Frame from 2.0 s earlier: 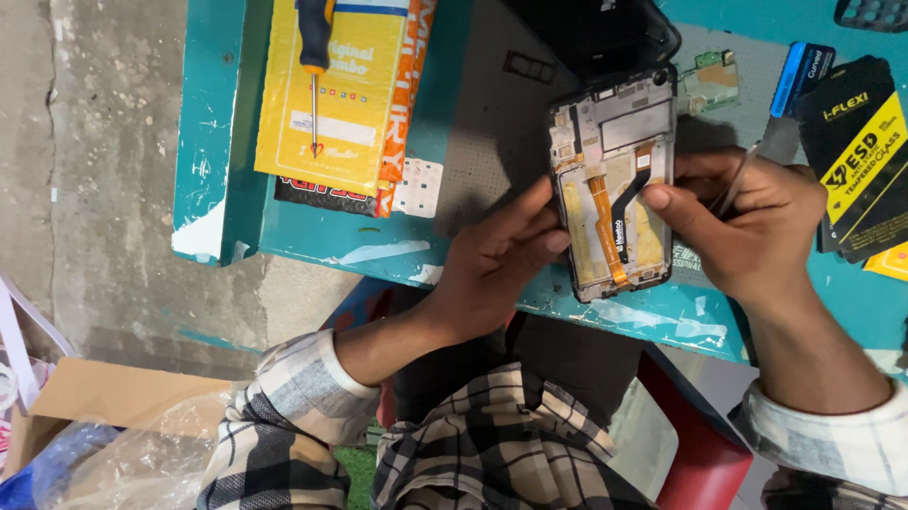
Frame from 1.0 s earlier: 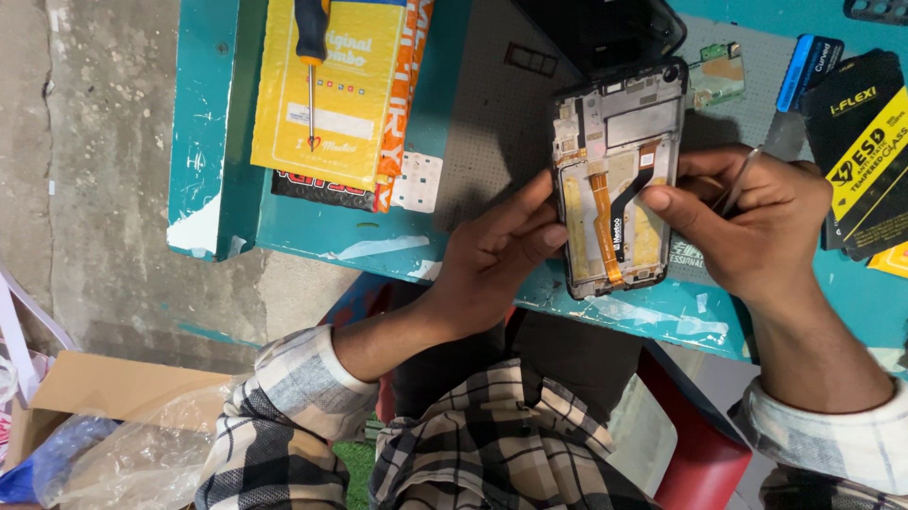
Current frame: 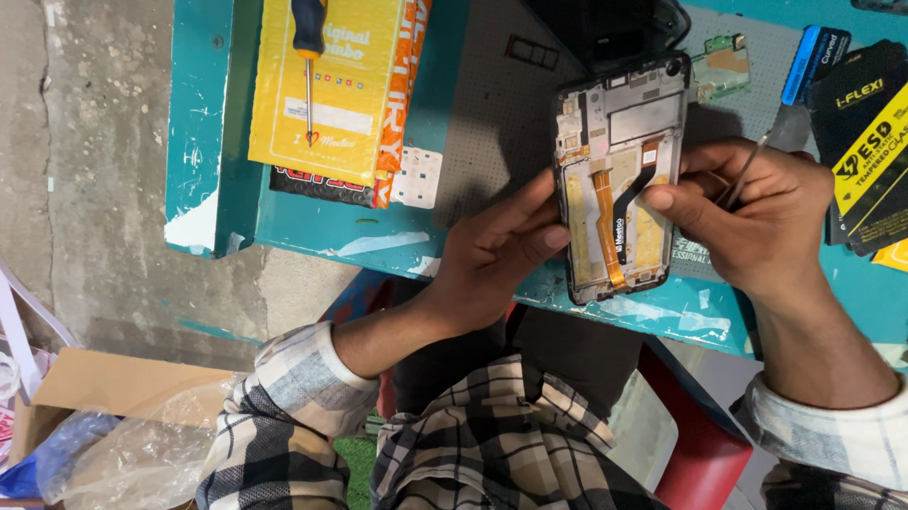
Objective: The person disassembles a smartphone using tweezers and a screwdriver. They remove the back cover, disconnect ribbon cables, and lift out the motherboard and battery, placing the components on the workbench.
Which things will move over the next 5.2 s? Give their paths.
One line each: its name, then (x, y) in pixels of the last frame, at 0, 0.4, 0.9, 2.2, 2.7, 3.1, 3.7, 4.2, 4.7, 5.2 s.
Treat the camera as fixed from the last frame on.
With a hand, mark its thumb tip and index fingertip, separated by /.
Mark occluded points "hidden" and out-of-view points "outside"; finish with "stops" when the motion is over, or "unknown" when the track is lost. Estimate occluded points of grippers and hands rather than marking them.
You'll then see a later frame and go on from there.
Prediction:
opened smartphone frame with ribbon cables: (620, 176) (619, 177) (619, 177) (619, 185) (635, 182) (634, 184) (641, 182) (645, 181) (647, 183) (630, 217)
metal tweezers: (742, 177) (741, 176) (741, 176) (738, 171) (752, 166) (754, 168) (761, 158) (766, 155) (767, 160) (703, 172)
left hand: (552, 240)/(560, 162) (552, 240)/(562, 162) (552, 239)/(559, 165) (554, 236)/(575, 186) (557, 239)/(572, 201) (565, 240)/(586, 198) (568, 238)/(586, 197) (572, 236)/(590, 196) (573, 240)/(592, 199) (583, 249)/(599, 206)
right hand: (659, 192)/(666, 179) (656, 192)/(664, 182) (656, 198)/(665, 180) (658, 191)/(668, 184) (668, 185)/(681, 182) (664, 189)/(679, 183) (675, 181)/(690, 177) (677, 181)/(691, 180) (675, 186)/(694, 186) (653, 202)/(644, 192)

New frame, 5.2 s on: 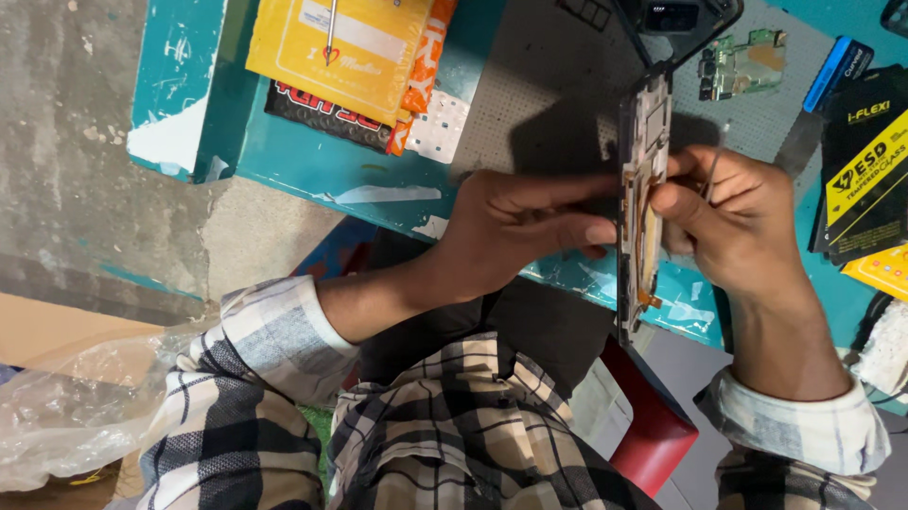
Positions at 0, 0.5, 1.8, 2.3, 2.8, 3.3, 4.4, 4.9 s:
opened smartphone frame with ribbon cables: (641, 203) (637, 208) (639, 190) (648, 183) stops
metal tweezers: (714, 167) (695, 169) (727, 173) (757, 172) (762, 176) stops
left hand: (599, 228)/(619, 186) (598, 240)/(609, 201) (589, 221)/(609, 218) (585, 218)/(604, 221) (584, 220)/(607, 205) stops
right hand: (661, 191)/(651, 180) (653, 186)/(637, 176) (663, 185)/(661, 180) (676, 187)/(684, 175) (680, 189)/(690, 177) stops

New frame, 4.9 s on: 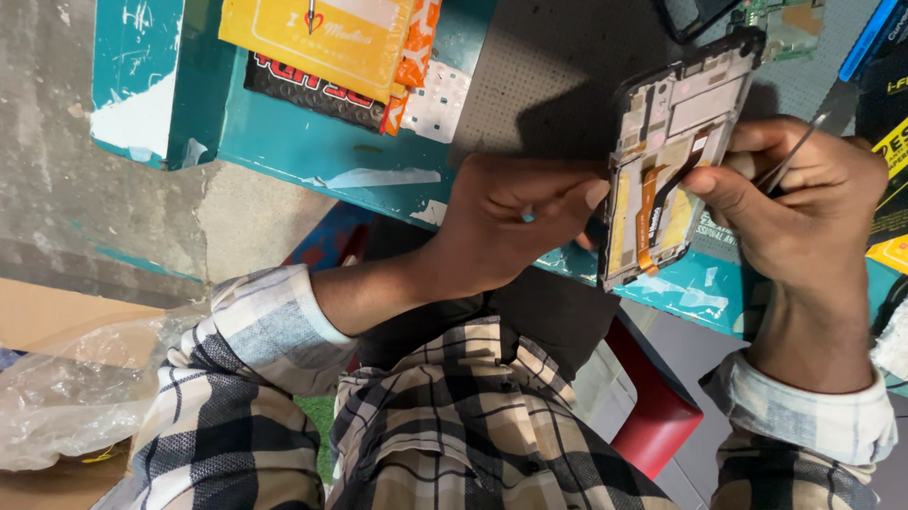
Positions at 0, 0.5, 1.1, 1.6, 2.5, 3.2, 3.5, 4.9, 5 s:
opened smartphone frame with ribbon cables: (670, 160) (673, 156) (674, 158) (674, 158) (673, 159) (677, 161) (672, 166) (660, 183) (662, 184)
metal tweezers: (792, 153) (790, 144) (796, 146) (797, 146) (794, 150) (792, 141) (775, 143) (721, 157) (716, 162)
left hand: (595, 199)/(620, 182) (601, 197)/(626, 182) (599, 195)/(625, 193) (600, 197)/(626, 177) (600, 200)/(623, 186) (609, 194)/(626, 199) (609, 197)/(622, 211) (621, 215)/(634, 197) (624, 215)/(631, 202)
right hand: (696, 171)/(707, 158) (701, 162)/(711, 152) (702, 164)/(715, 148) (705, 167)/(716, 154) (698, 165)/(714, 157) (706, 157)/(710, 148) (703, 161)/(700, 152) (667, 169)/(652, 141) (666, 171)/(649, 145)

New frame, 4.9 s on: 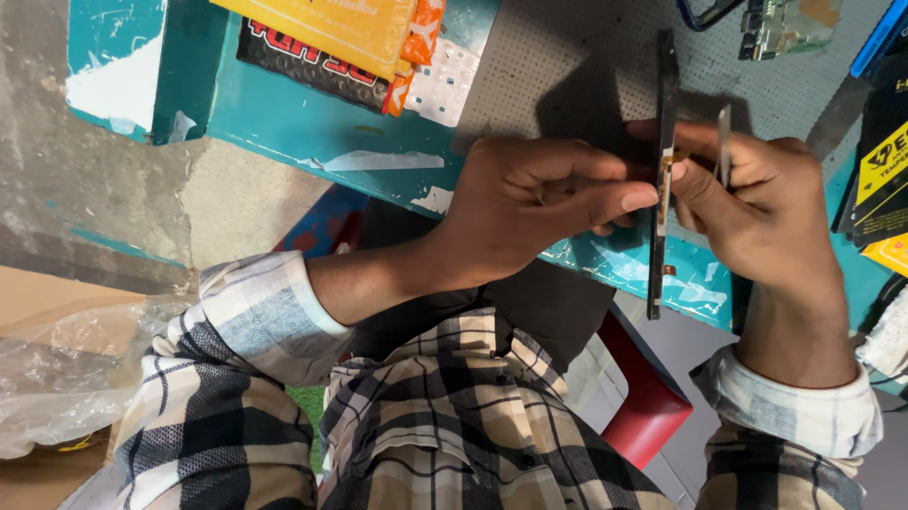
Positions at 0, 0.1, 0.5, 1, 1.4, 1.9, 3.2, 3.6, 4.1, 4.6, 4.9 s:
opened smartphone frame with ribbon cables: (663, 177) (665, 179) (659, 186) (642, 208) (636, 205) (645, 202) (650, 259) (649, 261) (649, 259) (655, 248) (650, 250)
metal tweezers: (724, 153) (718, 158) (707, 163) (684, 172) (683, 170) (799, 166) (720, 205) (718, 208) (711, 202) (745, 183) (794, 353)
left hand: (624, 208)/(637, 190) (627, 208)/(634, 195) (625, 208)/(626, 174) (628, 224)/(613, 91) (618, 204)/(603, 78) (617, 197)/(605, 78) (630, 255)/(641, 150) (623, 257)/(641, 152) (626, 253)/(646, 147) (627, 254)/(637, 146) (623, 256)/(641, 152)
right hand: (670, 164)/(655, 135) (668, 165)/(652, 139) (664, 169)/(647, 151) (636, 185)/(635, 144) (637, 183)/(633, 136) (704, 178)/(693, 164) (675, 277)/(661, 253) (679, 284)/(662, 256) (678, 284)/(661, 253) (678, 265)/(668, 234) (749, 296)/(779, 265)

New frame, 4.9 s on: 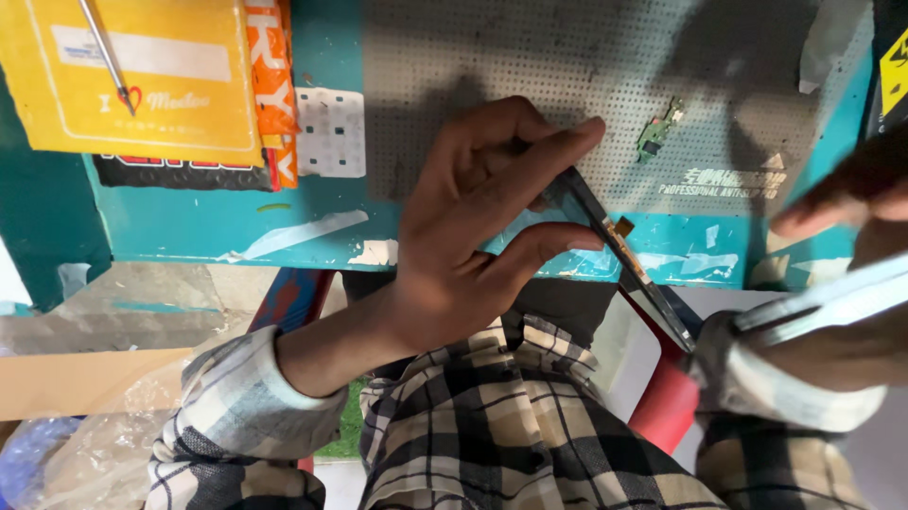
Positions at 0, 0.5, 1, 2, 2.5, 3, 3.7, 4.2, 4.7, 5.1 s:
metal tweezers: (830, 302) (791, 329) (777, 369) (770, 372) (761, 370) (760, 368) (763, 368) (767, 368) (831, 213) (820, 51)
left hand: (597, 252)/(582, 141) (598, 259)/(583, 154) (597, 257)/(583, 154) (607, 260)/(588, 160) (612, 258)/(592, 166) (607, 253)/(591, 160) (607, 255)/(589, 164) (608, 256)/(587, 162) (599, 257)/(585, 163) (601, 258)/(592, 150)
right hand: (767, 243)/(796, 202) (778, 354)/(793, 306) (805, 359)/(761, 310) (746, 379)/(780, 349) (727, 361)/(801, 339) (744, 359)/(799, 344) (746, 357)/(799, 341) (736, 351)/(804, 333) (842, 231)/(859, 223) (791, 141)/(818, 125)

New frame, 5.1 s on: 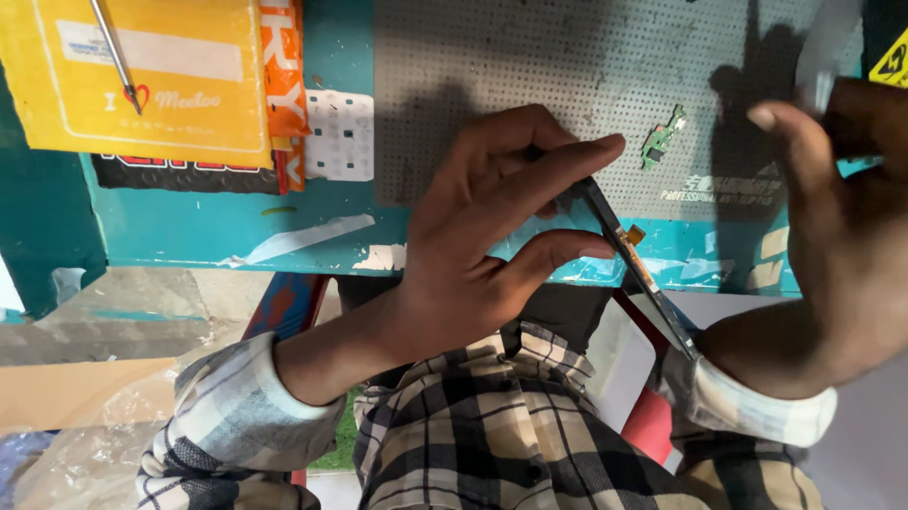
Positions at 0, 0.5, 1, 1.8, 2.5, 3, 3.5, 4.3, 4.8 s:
opened smartphone frame with ribbon cables: (629, 251) (631, 254) (636, 257) (639, 257) (640, 257) (641, 257) (640, 259) (646, 259) (652, 258)
metal tweezers: (820, 64) (762, 75) stops
left hand: (609, 263)/(604, 155) (607, 265)/(595, 164) (615, 263)/(602, 168) (624, 269)/(612, 173) (625, 269)/(614, 166) (620, 269)/(607, 169) (621, 268)/(616, 163) (626, 268)/(614, 175) (623, 270)/(617, 181)
right hand: (788, 151)/(814, 136) (706, 249)/(691, 215) (663, 266)/(648, 232) (668, 271)/(655, 244) (683, 270)/(660, 242) (686, 273)/(655, 236) (677, 270)/(653, 239) (677, 265)/(660, 243) (686, 259)/(675, 244)

